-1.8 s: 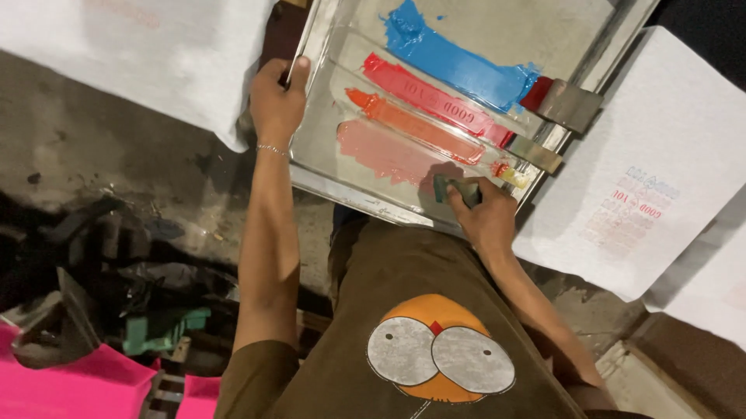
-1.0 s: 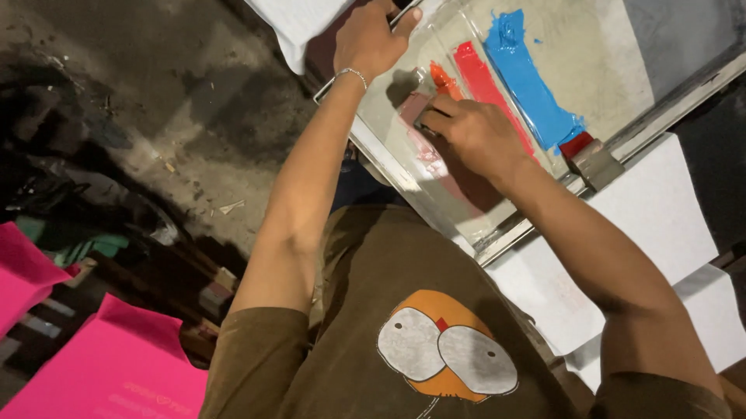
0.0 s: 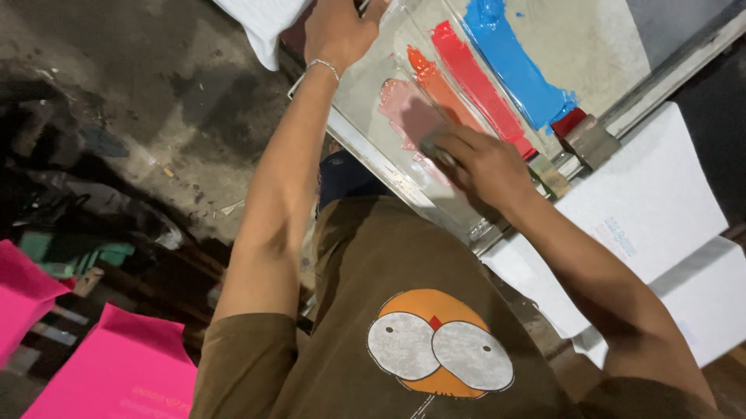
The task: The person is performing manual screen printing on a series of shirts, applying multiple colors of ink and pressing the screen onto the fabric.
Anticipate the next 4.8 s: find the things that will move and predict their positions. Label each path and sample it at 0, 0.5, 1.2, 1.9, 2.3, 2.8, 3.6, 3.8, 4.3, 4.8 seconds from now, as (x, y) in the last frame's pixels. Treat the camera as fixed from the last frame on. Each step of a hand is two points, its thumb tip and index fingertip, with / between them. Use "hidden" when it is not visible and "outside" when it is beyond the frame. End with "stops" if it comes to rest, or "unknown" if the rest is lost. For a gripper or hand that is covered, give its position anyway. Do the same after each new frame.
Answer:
metal screen printing frame: (536, 56) (534, 58) (537, 50) (529, 59) (526, 72) (524, 61) (541, 46) (541, 38) (529, 50) (527, 59)
small green-bladed squeegee: (436, 145) (452, 155) (408, 114) (476, 180) (493, 201) (497, 214) stops
small yellow squeegee: (524, 188) (524, 188) (524, 188) (524, 188) (524, 188) (524, 188) (528, 154) (456, 77) (440, 85) (492, 152)
left hand: outside (382, 0)/(365, 20) outside/(373, 4) outside/(354, 21) outside/(355, 14) outside/(360, 8) outside/(365, 9) outside/(364, 9) outside/(361, 22) (385, 10)/(364, 29)
right hand: (445, 156)/(433, 140) (473, 171)/(454, 155) (437, 112)/(407, 105) (505, 196)/(475, 179) (496, 207)/(505, 197) (515, 215)/(537, 222) (515, 149)/(526, 147) (461, 88)/(456, 72) (451, 93)/(446, 94) (498, 166)/(495, 164)

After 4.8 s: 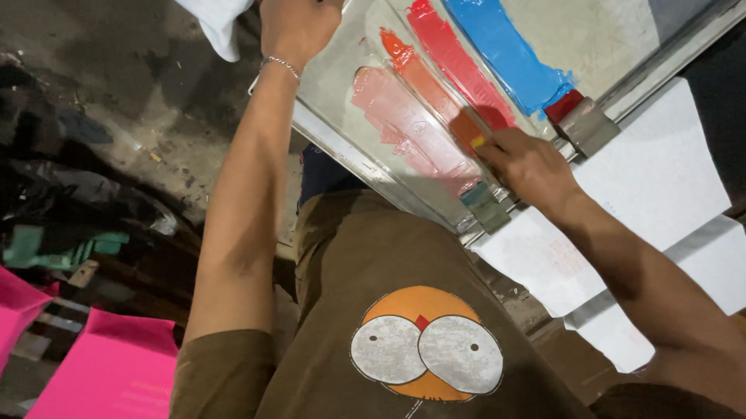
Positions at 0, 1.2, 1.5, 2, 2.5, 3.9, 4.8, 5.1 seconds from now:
metal screen printing frame: (519, 41) (511, 46) (520, 36) (522, 50) hidden (516, 47) (515, 47) (508, 51)
small yellow squeegee: (481, 143) (501, 158) (424, 77) (439, 103) (493, 162) (473, 139) (462, 122) (485, 154)
left hand: outside/(336, 9) outside/(312, 10) outside outside/(332, 11) unknown
right hand: (488, 158)/(485, 155) (519, 172)/(498, 161) (432, 86)/(432, 78) (459, 112)/(454, 115) (502, 170)/(501, 173) (474, 147)/(473, 139) (476, 131)/(468, 135) (501, 159)/(495, 168)

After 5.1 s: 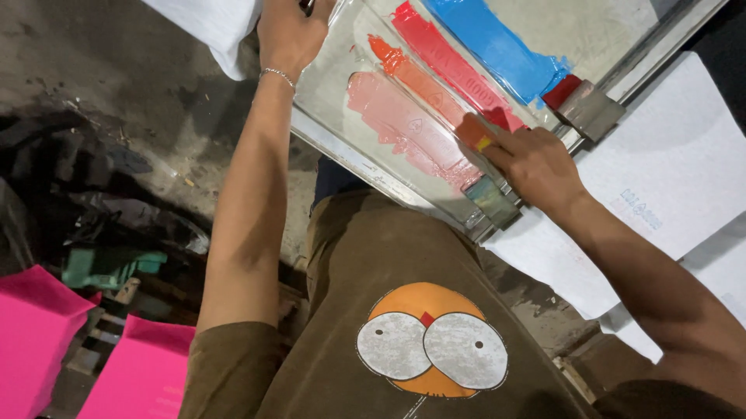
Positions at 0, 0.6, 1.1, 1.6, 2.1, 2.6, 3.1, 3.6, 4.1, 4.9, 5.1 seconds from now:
metal screen printing frame: (495, 41) (504, 36) (509, 39) (500, 38) (502, 32) (486, 19) (475, 16) (507, 21) (503, 25) (505, 36) (500, 33)
small yellow squeegee: (485, 144) (455, 114) (409, 75) (470, 129) (509, 161) (511, 153) (481, 120) (413, 69) (417, 81) (499, 150) (519, 169)
right hand: (501, 148)/(496, 157) (457, 112)/(456, 110) (430, 69)/(419, 80) (492, 131)/(481, 139) (515, 166)/(515, 151) (513, 160)/(526, 145) (486, 130)/(495, 112) (434, 74)/(414, 60) (437, 83)/(428, 87) (508, 159)/(506, 144) (521, 177)/(525, 166)

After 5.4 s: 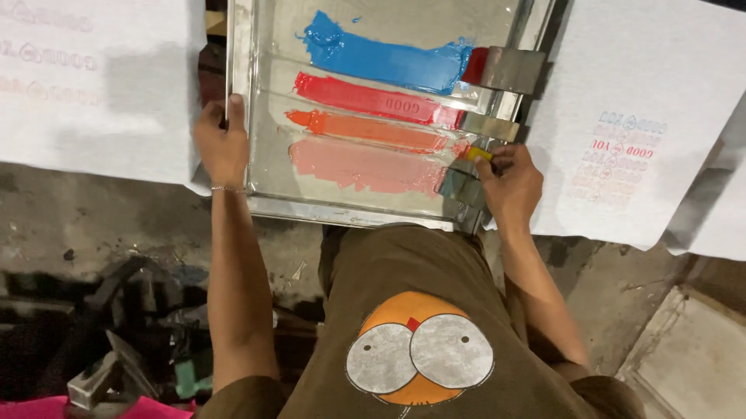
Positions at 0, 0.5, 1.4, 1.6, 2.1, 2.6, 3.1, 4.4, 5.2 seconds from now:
metal screen printing frame: (385, 52) (384, 49) (369, 36) (373, 43) (382, 48) (380, 42) (396, 48) (390, 27) (387, 31)
narrow tan squeegee: (488, 127) (488, 127) (303, 90) (333, 98) (432, 117) (329, 98) (436, 116) (489, 133) (489, 133)
wide red-bladed squeegee: (505, 69) (505, 69) (505, 69) (505, 69) (505, 69) (505, 69) (505, 69) (483, 49) (371, 59)
right hand: (479, 161)/(495, 155) (483, 130)/(516, 116) (323, 83)/(308, 91) (354, 86)/(336, 99) (442, 118)/(428, 119) (350, 90)/(337, 100) (457, 119)/(437, 122) (479, 42)/(493, 44) (388, 54)/(364, 71)

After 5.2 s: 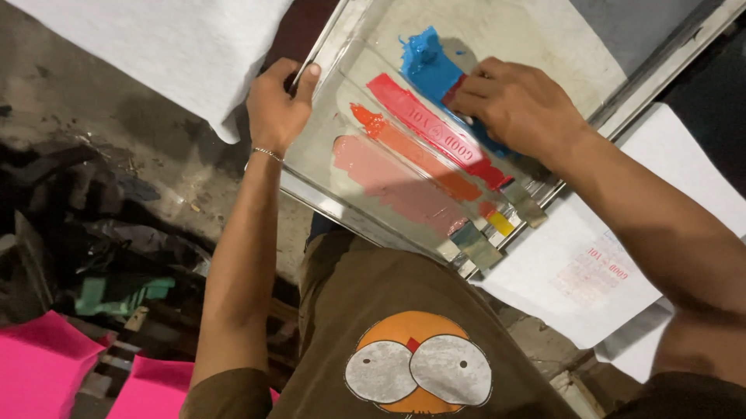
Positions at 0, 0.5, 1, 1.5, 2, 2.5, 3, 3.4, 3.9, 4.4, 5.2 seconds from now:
metal screen printing frame: (490, 76) (491, 74) (492, 74) (484, 77) (494, 72) (491, 75) (493, 60) (508, 58) (504, 40) outside outside
wide red-bladed squeegee: (465, 95) (511, 128) (438, 90) (498, 119) (470, 93) (464, 101) (531, 143) (568, 163) (567, 169) (476, 16) (510, 51)
left hand: (313, 66)/(303, 80) (313, 66)/(304, 77) (314, 66)/(303, 81) (314, 65)/(300, 85) (313, 67)/(302, 83) (314, 65)/(305, 84) (313, 62)/(305, 76) (312, 65)/(302, 79) (256, 32)/(265, 44) outside outside
right hand: (483, 98)/(454, 102) (519, 127)/(493, 123) (449, 85)/(450, 101) (509, 125)/(501, 140) (485, 95)/(466, 102) (476, 100)/(466, 114) (541, 157)/(525, 152) (569, 158)/(582, 154) (580, 172)/(581, 171) (484, 6)/(510, 5) (518, 29)/(550, 32)

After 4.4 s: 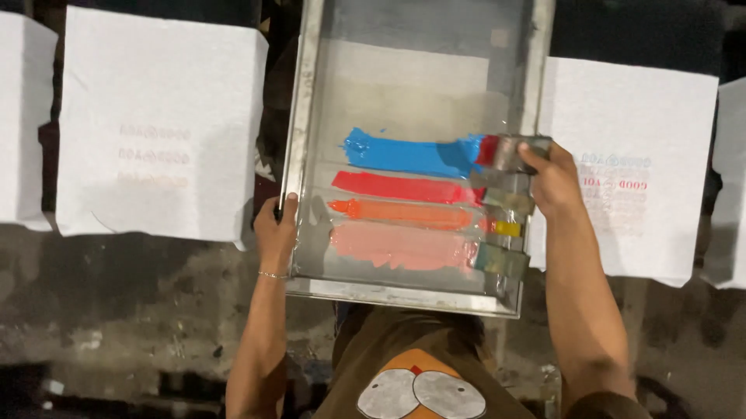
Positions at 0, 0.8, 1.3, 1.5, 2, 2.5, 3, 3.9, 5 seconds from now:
metal screen printing frame: (417, 122) (451, 121) (422, 127) (400, 123) (393, 125) (396, 121) (396, 120) (403, 120) (408, 129)
wide red-bladed squeegee: (514, 152) (532, 155) (407, 146) (355, 160) (354, 153) (357, 151) (362, 159) (400, 156) (425, 160)
left hand: (293, 197)/(288, 204) (327, 198)/(314, 206) (295, 188)/(292, 199) (287, 191)/(285, 199) (282, 188)/(277, 193) (314, 160)/(321, 170) (318, 162)/(319, 170) (323, 160)/(331, 165) (331, 159)/(336, 164)
right hand: (516, 147)/(523, 136) (536, 146)/(544, 133) (410, 152)/(408, 140) (369, 158)/(356, 159) (373, 143)/(350, 148) (374, 146)/(352, 147) (382, 145)/(357, 160) (409, 147)/(395, 155) (440, 152)/(430, 163)

